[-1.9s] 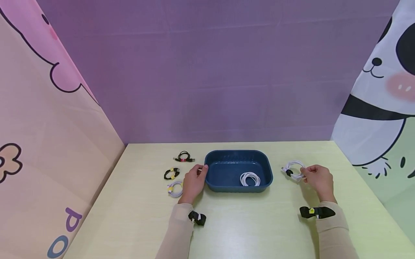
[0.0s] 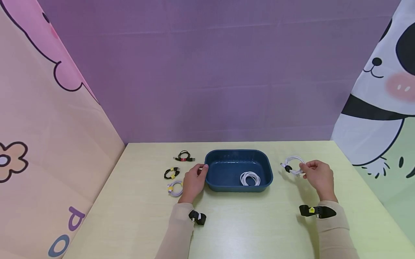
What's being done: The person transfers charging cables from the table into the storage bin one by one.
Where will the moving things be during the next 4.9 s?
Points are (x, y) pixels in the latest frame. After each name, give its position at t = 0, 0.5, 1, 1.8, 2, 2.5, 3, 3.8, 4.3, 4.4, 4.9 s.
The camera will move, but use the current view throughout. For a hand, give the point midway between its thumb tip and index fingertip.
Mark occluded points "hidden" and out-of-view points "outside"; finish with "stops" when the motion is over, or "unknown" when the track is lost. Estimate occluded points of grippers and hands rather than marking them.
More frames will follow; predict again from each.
coiled white cable with black tie: (294, 165) (294, 166) (293, 165) (292, 164) (292, 163) (291, 163) (289, 163) (286, 162) stops
right hand: (293, 165) (293, 165) (292, 164) (292, 163) (292, 162) (291, 161) (289, 161) (286, 161) stops

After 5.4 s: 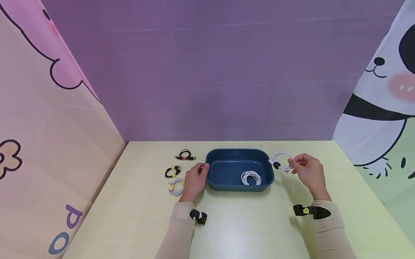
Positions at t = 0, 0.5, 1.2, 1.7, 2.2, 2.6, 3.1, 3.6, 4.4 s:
coiled white cable with black tie: (282, 160) (280, 162) (278, 161) (275, 162) (273, 162) (270, 161) (266, 159) (261, 158) (255, 159)
right hand: (282, 160) (281, 160) (278, 160) (275, 160) (274, 160) (270, 160) (266, 158) (262, 157) (255, 157)

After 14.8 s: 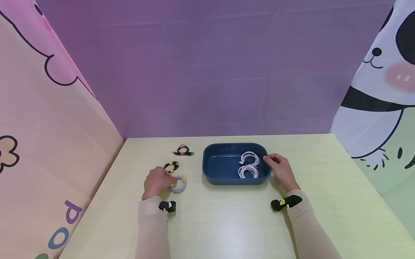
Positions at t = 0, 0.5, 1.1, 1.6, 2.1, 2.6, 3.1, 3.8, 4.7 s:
coiled white cable with yellow ties: (178, 184) (180, 182) (186, 174) (190, 168) (191, 167) (191, 165) (194, 164) (196, 163) (200, 162)
left hand: (169, 181) (172, 178) (178, 169) (181, 164) (182, 161) (182, 160) (185, 158) (188, 157) (191, 156)

